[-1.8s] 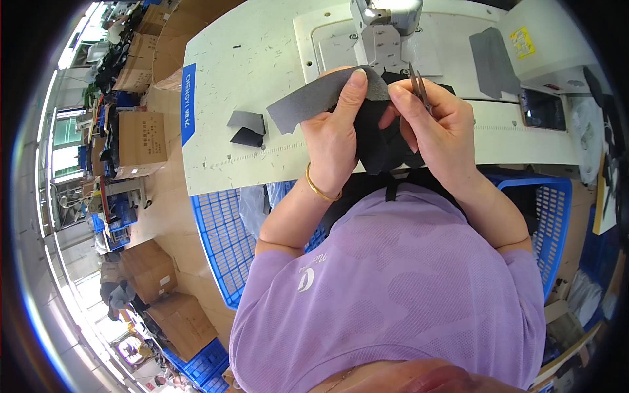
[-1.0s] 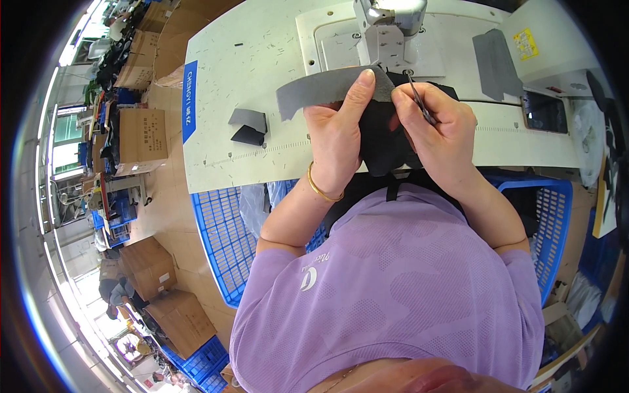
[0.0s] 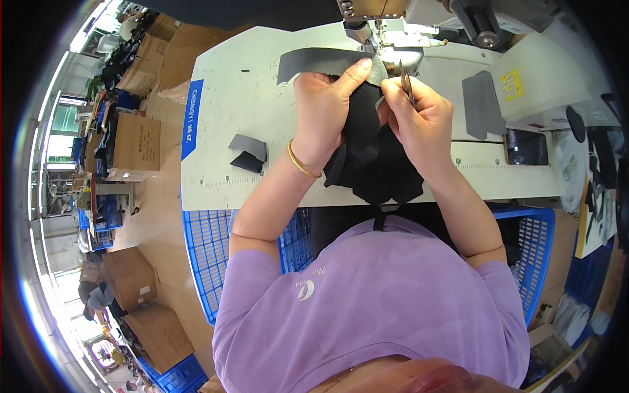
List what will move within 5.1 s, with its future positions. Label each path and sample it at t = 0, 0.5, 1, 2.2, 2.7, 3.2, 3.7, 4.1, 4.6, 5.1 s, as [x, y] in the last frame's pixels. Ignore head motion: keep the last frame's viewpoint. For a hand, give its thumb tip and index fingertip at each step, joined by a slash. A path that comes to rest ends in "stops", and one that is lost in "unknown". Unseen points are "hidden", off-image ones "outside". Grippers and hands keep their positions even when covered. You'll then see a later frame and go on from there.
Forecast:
metal thread snips: [406, 84] [408, 72] [415, 73] [411, 73] [401, 76] [409, 78] [388, 114] [345, 117] [396, 130] [394, 123]
gray fabric strip: [329, 61] [330, 45] [324, 40] [326, 28] [319, 22] [305, 53] [292, 87] [286, 121] [250, 136] [250, 136]
black fabric piece: [363, 113] [359, 98] [355, 94] [344, 83] [340, 72] [343, 70] [333, 124] [337, 155] [269, 150] [269, 150]
pile of black fabric pieces: [380, 167] [380, 167] [380, 167] [380, 167] [380, 167] [380, 167] [380, 167] [380, 167] [380, 167] [357, 165]
left hand: [368, 65]/[368, 69] [369, 49]/[371, 56] [367, 50]/[369, 52] [364, 49]/[368, 43] [355, 42]/[363, 28] [351, 31]/[363, 30] [328, 87]/[329, 87] [318, 116]/[317, 112] [227, 138]/[213, 140] [313, 142]/[310, 138]
right hand: [387, 83]/[382, 105] [389, 69]/[384, 100] [396, 73]/[382, 90] [389, 77]/[374, 81] [380, 82]/[366, 88] [390, 85]/[375, 94] [386, 124]/[398, 113] [349, 129]/[364, 125] [384, 133]/[394, 134] [380, 127]/[374, 125]

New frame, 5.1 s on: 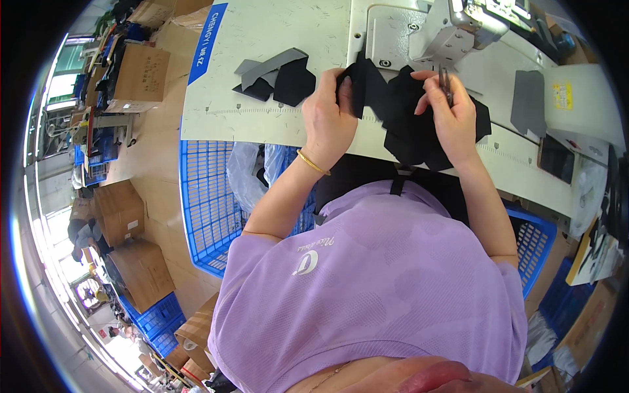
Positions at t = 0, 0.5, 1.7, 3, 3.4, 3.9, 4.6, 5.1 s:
metal thread snips: [445, 84] [434, 81] [458, 109] [570, 121] [481, 81] [476, 94] [467, 92] [469, 83]
gray fabric strip: hidden hidden hidden [509, 94] [387, 69] [375, 67] [377, 59] [385, 37]
black fabric piece: hidden hidden [424, 122] [414, 85] [422, 116] [419, 115] [419, 117] [419, 95]
pile of black fabric pieces: [413, 116] [400, 118] [445, 123] stops
left hand: [348, 82]/[346, 76] [367, 70]/[359, 60] [422, 95]/[424, 86] [409, 59]/[407, 57] [414, 81]/[417, 69] [416, 65]/[413, 59] [421, 66]/[419, 58] [423, 43]/[428, 60]
right hand: [430, 84]/[421, 80] [415, 86]/[418, 65] [439, 101]/[434, 106] [532, 121]/[530, 107] [448, 71]/[450, 72] [445, 85]/[450, 85] [446, 87]/[445, 92] [449, 75]/[443, 85]

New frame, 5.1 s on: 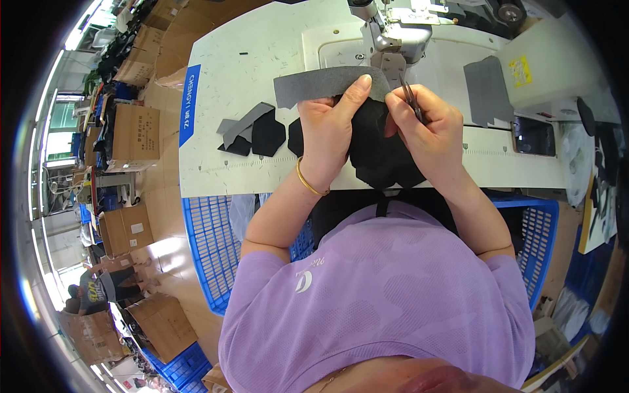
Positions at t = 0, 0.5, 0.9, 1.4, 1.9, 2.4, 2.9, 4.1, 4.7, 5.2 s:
metal thread snips: [412, 100] [419, 56] [420, 50] [413, 49] [423, 48] [412, 47] [413, 50] [363, 103] [361, 106] [308, 117]
gray fabric strip: [327, 83] [332, 33] [333, 23] [334, 20] [341, 20] [334, 8] [323, 3] [282, 96] [227, 116] [255, 100]
black fabric piece: [369, 126] [369, 90] [361, 79] [354, 78] [356, 80] [349, 70] [344, 55] [326, 137] [254, 128] [266, 116]
black fabric piece: [296, 138] [296, 138] [296, 138] [296, 138] [296, 138] [296, 138] [296, 138] [296, 138] [296, 138] [314, 151]
left hand: [361, 77]/[371, 91] [370, 44]/[361, 71] [376, 35]/[378, 40] [369, 28]/[371, 29] [378, 40]/[378, 36] [367, 33]/[372, 28] [358, 20]/[368, 15] [319, 96]/[318, 120] [247, 115]/[247, 117] [256, 131]/[246, 129]
right hand: [390, 100]/[389, 109] [396, 57]/[392, 72] [398, 46]/[393, 72] [393, 49]/[390, 70] [401, 48]/[391, 71] [389, 49]/[381, 67] [391, 53]/[378, 62] [361, 116]/[380, 110] [351, 117]/[369, 108] [313, 125]/[315, 107]

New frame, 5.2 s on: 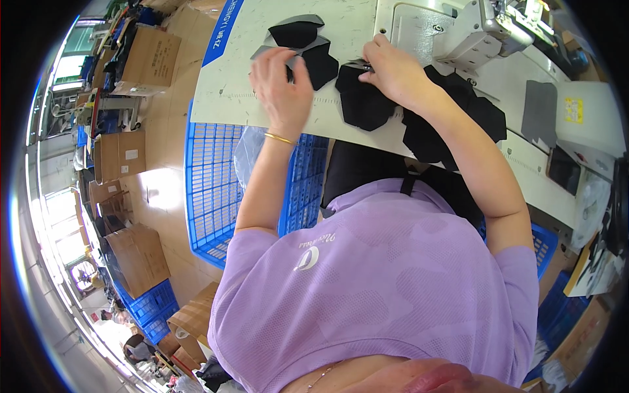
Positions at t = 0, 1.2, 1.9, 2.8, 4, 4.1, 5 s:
metal thread snips: [362, 66] [491, 92] [529, 109] [576, 125] [500, 113] stops
gray fabric strip: hidden hidden hidden [526, 119] [417, 68] [417, 69] [431, 62]
black fabric piece: [366, 100] [448, 114] [443, 118] [449, 104] [457, 126] [457, 127] [462, 127]
left hand: [304, 61]/[294, 56] [450, 107]/[447, 99] [441, 92]/[437, 89] [441, 64]/[437, 58] [463, 69]/[458, 69] [459, 67]/[458, 72] [473, 66]/[471, 66]
right hand: [365, 76]/[373, 59] [472, 90]/[470, 83] [528, 111]/[530, 106] [548, 130]/[549, 114] [485, 102]/[484, 103] stops

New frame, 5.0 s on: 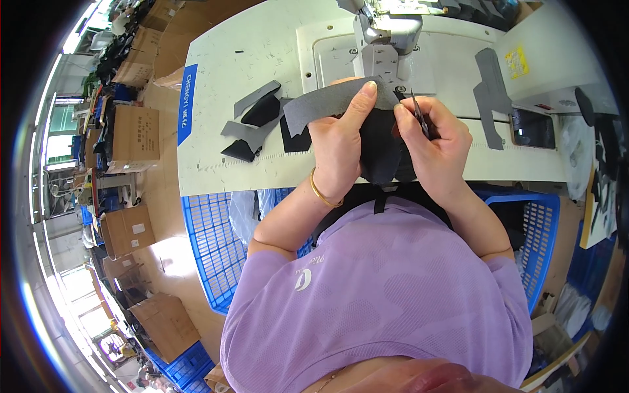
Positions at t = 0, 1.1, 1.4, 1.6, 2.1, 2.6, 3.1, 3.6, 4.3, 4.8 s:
metal thread snips: [420, 116] [408, 43] [406, 42] [404, 44] [405, 41] [401, 40] [397, 49] [391, 57] [386, 94] [365, 88]
gray fabric strip: [332, 100] [317, 16] [314, 12] [312, 13] [311, 9] [320, 5] outside hidden hidden [270, 68]
black fabric piece: [379, 145] [354, 75] [349, 71] [346, 72] [344, 68] [335, 66] [334, 50] [334, 44] [332, 44] [316, 110]
left hand: [369, 85]/[372, 84] [364, 22]/[363, 24] [364, 23]/[361, 21] [361, 24]/[360, 21] [359, 22]/[359, 13] [356, 27]/[359, 24] [351, 15]/[361, 11] [353, 11]/outside [333, 10]/[343, 3] [306, 69]/[302, 70]
right hand: [396, 110]/[400, 111] [386, 46]/[382, 54] [384, 45]/[379, 53] [384, 46]/[378, 55] [385, 42]/[378, 57] [377, 40]/[370, 46] [375, 48]/[366, 59] [369, 58]/[361, 62] [387, 81]/[369, 87] [363, 101]/[375, 93]

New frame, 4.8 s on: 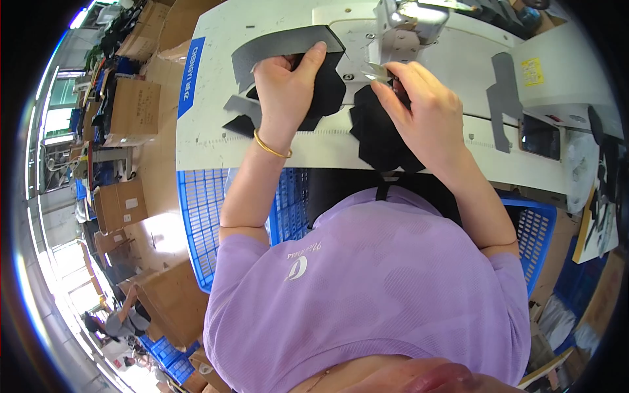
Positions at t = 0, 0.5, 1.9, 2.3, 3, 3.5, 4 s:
metal thread snips: [381, 74] [341, 82] [470, 109] [488, 91] [463, 86] [420, 73] [425, 81]
gray fabric strip: [285, 43] [276, 86] [266, 102] stops
black fabric piece: [327, 90] [314, 106] [284, 127] stops
gray fabric strip: [497, 118] [497, 118] [497, 118] [488, 115] [354, 129] [344, 79] [335, 86]
black fabric piece: hidden hidden [408, 123] [387, 103] [382, 80] [376, 131] [378, 132]
left hand: [323, 48]/[318, 49] [310, 76]/[303, 71] [411, 120]/[410, 106] [392, 68]/[389, 55] [376, 71]/[373, 63] [364, 86]/[367, 80] [379, 77]/[375, 77]
right hand: [378, 86]/[390, 80] [341, 93]/[360, 93] [455, 101]/[440, 109] [488, 95]/[489, 80] [419, 108]/[425, 100] [393, 84]/[398, 86] [396, 86]/[402, 91]

